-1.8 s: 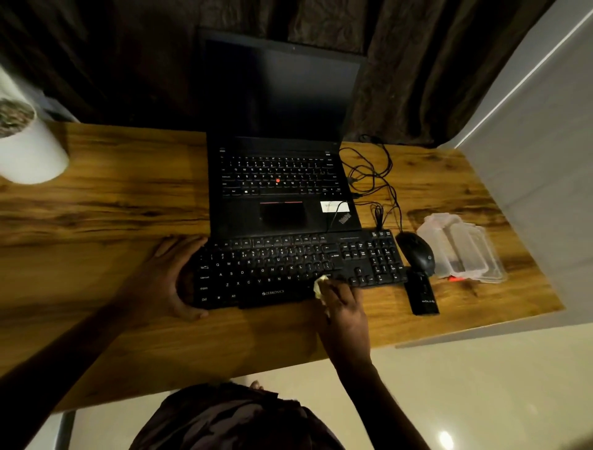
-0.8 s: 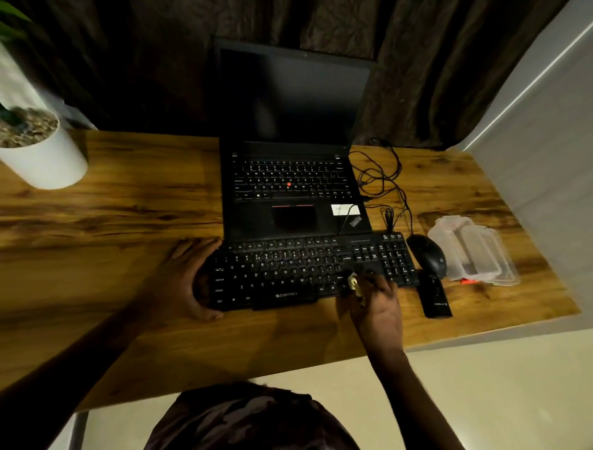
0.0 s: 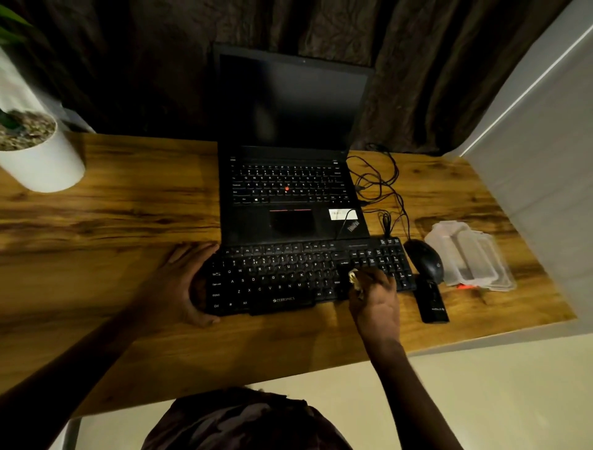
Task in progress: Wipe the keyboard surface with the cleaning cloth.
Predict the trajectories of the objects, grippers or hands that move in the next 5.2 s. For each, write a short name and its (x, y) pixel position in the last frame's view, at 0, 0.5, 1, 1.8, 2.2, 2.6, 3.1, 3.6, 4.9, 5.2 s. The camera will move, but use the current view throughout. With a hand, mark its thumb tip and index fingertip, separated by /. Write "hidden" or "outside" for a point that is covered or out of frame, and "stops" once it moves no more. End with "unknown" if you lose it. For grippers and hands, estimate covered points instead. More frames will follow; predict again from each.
small yellow cleaning cloth: (355, 280) (363, 294) (372, 295) (376, 286) (378, 285) (371, 279) (367, 268) (350, 269) (355, 259) (369, 262)
right hand: (351, 290)/(351, 276) (358, 310)/(361, 294) (367, 310)/(370, 292) (373, 298)/(373, 282) (374, 301)/(375, 282) (372, 293)/(371, 278) (368, 283)/(367, 266) (356, 276)/(351, 265) (364, 266)/(357, 252) (378, 271)/(372, 255)

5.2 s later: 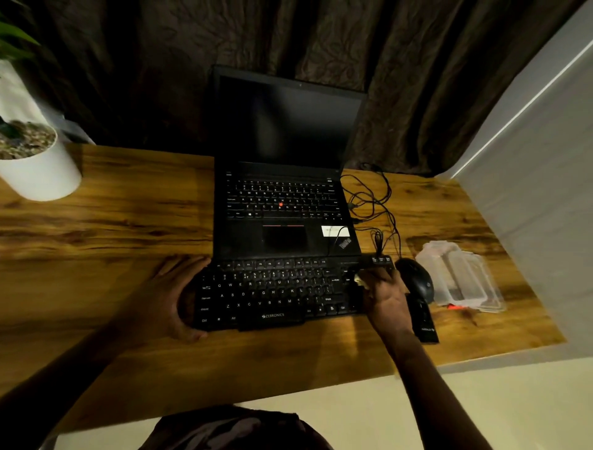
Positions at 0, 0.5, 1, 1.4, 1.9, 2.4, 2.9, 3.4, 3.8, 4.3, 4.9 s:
small yellow cleaning cloth: (359, 280) (371, 264) (384, 266) (376, 266) (378, 270) (389, 273) (397, 276) (393, 283) (391, 283) (396, 284) (380, 291)
right hand: (369, 290)/(363, 273) (385, 277)/(376, 258) (393, 282)/(395, 264) (390, 286)/(394, 273) (387, 289)/(387, 276) (399, 287)/(404, 275) (404, 294)/(410, 277) (396, 298)/(404, 286) (396, 296)/(396, 283) (398, 299)/(406, 283) (387, 311)/(389, 292)

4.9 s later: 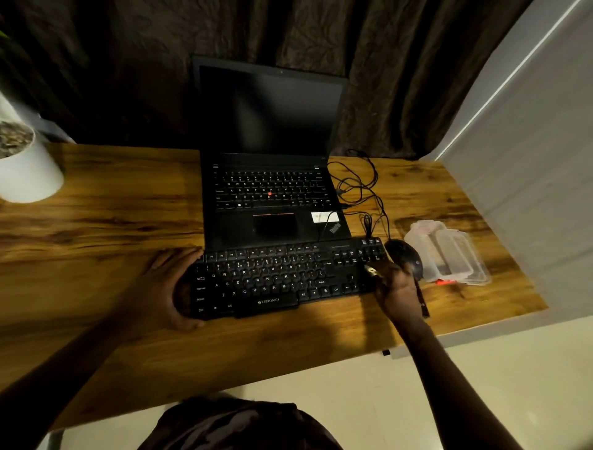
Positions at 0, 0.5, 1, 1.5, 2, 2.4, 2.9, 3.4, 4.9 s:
small yellow cleaning cloth: (372, 271) (372, 271) (383, 273) (388, 278) (391, 280) (389, 280) (388, 286) (383, 287) (373, 280)
right hand: (379, 289)/(380, 272) (377, 291)/(380, 273) (385, 289)/(389, 273) (387, 296)/(390, 274) (390, 297)/(393, 276) (390, 298)/(390, 275) (388, 298)/(386, 286) (384, 306)/(383, 288) (374, 298)/(371, 281)

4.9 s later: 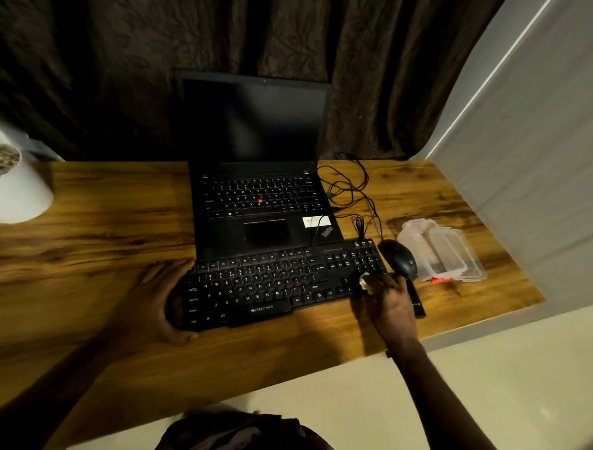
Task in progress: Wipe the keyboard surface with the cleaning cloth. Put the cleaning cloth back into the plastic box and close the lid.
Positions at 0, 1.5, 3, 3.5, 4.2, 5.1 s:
small yellow cleaning cloth: (366, 282) (197, 327) (475, 249) (455, 250) (496, 245) (496, 245)
flat black cleaner bottle: (416, 301) (416, 301) (416, 301) (416, 301) (416, 301) (448, 265)
left hand: (198, 341)/(191, 262) (198, 339)/(187, 259) (432, 263)/(422, 243) (428, 263)/(427, 232) (415, 264)/(421, 242) (405, 244)/(410, 234)
right hand: (369, 300)/(364, 283) (231, 335)/(222, 315) (441, 249)/(448, 235) (434, 246)/(433, 231) (442, 249)/(433, 260) (439, 270)/(446, 249)

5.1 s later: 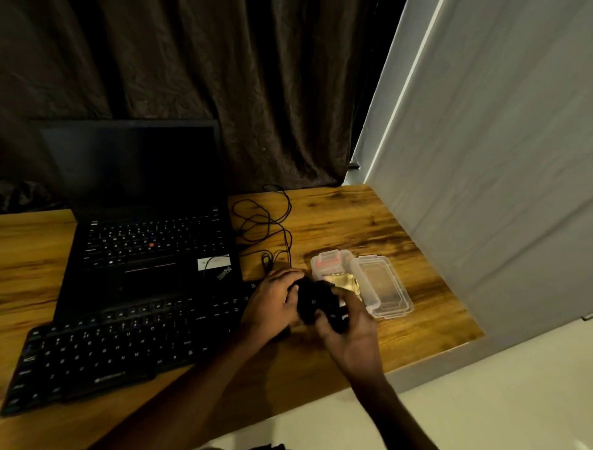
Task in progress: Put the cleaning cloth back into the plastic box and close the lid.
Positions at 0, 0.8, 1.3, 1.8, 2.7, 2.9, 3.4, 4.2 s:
flat black cleaner bottle: (331, 308) (341, 284) stops
clear plastic lid: (382, 287) (382, 287) (386, 279) (347, 270) (346, 280) stops
left hand: (296, 284)/(303, 271) (322, 301)/(329, 275) (318, 306)/(329, 275) (310, 294)/(317, 265) (340, 267)/(337, 244) (335, 265)/(339, 249) (331, 262)/(323, 258) (327, 265)/(322, 249)
right hand: (318, 315)/(332, 288) (373, 269)/(374, 269) (389, 294)/(410, 276) (334, 293)/(341, 270) (341, 296)/(352, 274) (346, 297)/(352, 274) (369, 309)/(376, 302) (362, 314)/(370, 294)

